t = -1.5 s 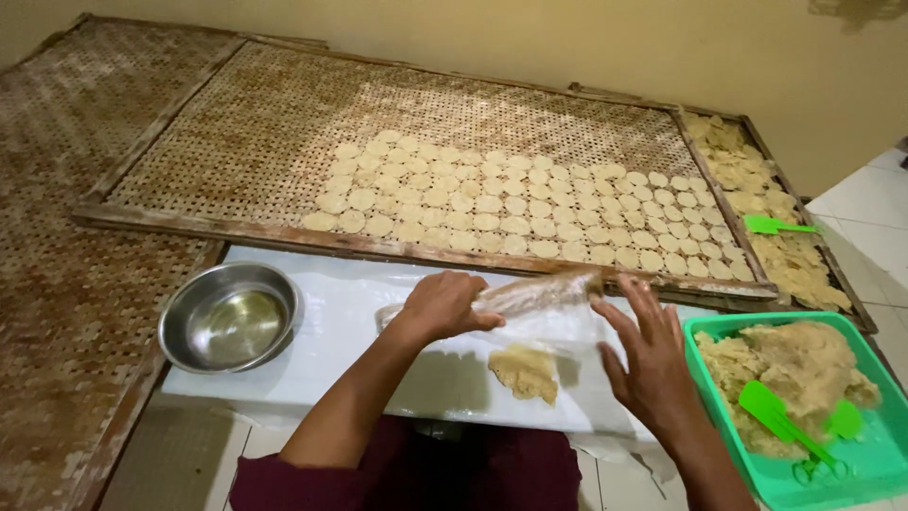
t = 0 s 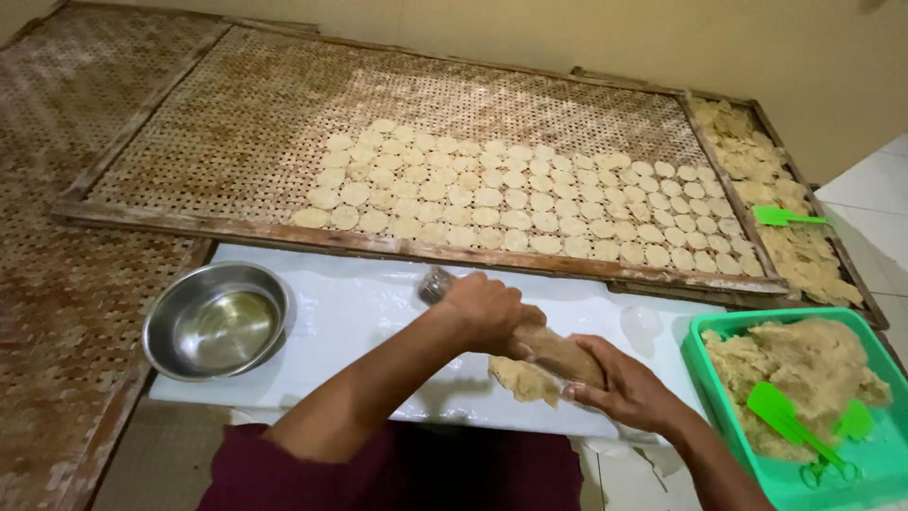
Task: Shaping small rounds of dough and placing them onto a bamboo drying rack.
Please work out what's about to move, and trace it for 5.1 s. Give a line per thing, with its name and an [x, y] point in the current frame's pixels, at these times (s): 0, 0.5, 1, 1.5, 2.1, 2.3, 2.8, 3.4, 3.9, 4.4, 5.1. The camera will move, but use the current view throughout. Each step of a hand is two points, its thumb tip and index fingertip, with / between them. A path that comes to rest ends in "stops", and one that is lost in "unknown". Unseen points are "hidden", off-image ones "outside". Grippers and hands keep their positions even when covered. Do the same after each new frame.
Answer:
plastic-wrapped wooden rolling pin: [514, 332] [506, 348] [516, 312] [515, 318] [514, 325] [517, 310] [502, 331] [409, 343] [376, 338] stops
small clear plastic cutter cup: [643, 328] [643, 328] [643, 328] [643, 328] [643, 328] [643, 328] [643, 328] [643, 328] [595, 333] [533, 333] [534, 330]
left hand: [529, 357]/[527, 326] [531, 356]/[529, 330] [528, 271]/[539, 237] [527, 287]/[538, 246] [527, 286]/[529, 248] [527, 264]/[534, 227] [512, 353]/[529, 304] [433, 356]/[446, 301] [408, 336]/[417, 290] [413, 326]/[415, 283] [413, 327]/[415, 283]
right hand: [574, 394]/[571, 345] [578, 350]/[579, 353] [582, 276]/[583, 250] [580, 292]/[582, 259] [571, 295]/[579, 263] [568, 274]/[579, 244] [558, 374]/[550, 318] [634, 331]/[624, 295] [600, 348]/[586, 314] [544, 349]/[520, 318] [545, 353]/[523, 320]

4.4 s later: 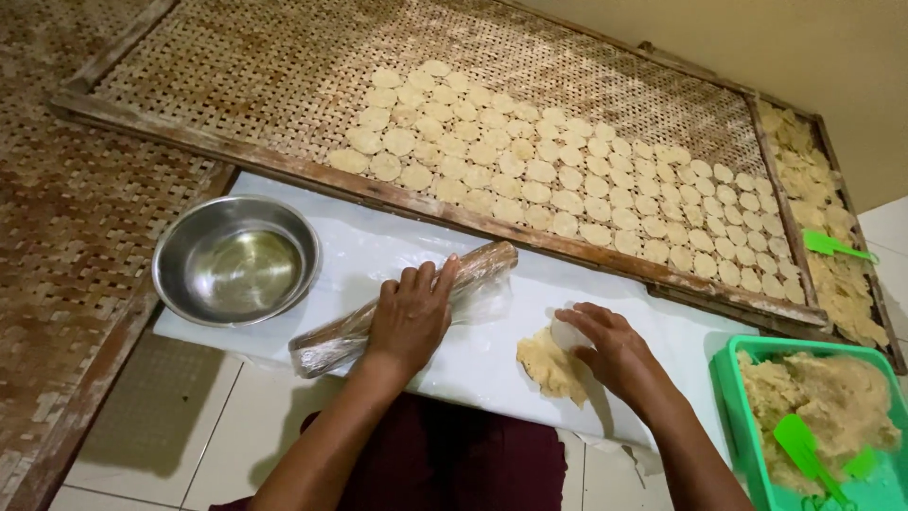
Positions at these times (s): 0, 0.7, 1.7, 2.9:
small clear plastic cutter cup: [570, 332] [569, 329] [643, 344] hidden
right hand: [579, 352]/[558, 314] [577, 354]/[560, 317] [643, 366]/[634, 323] [588, 338]/[576, 315]

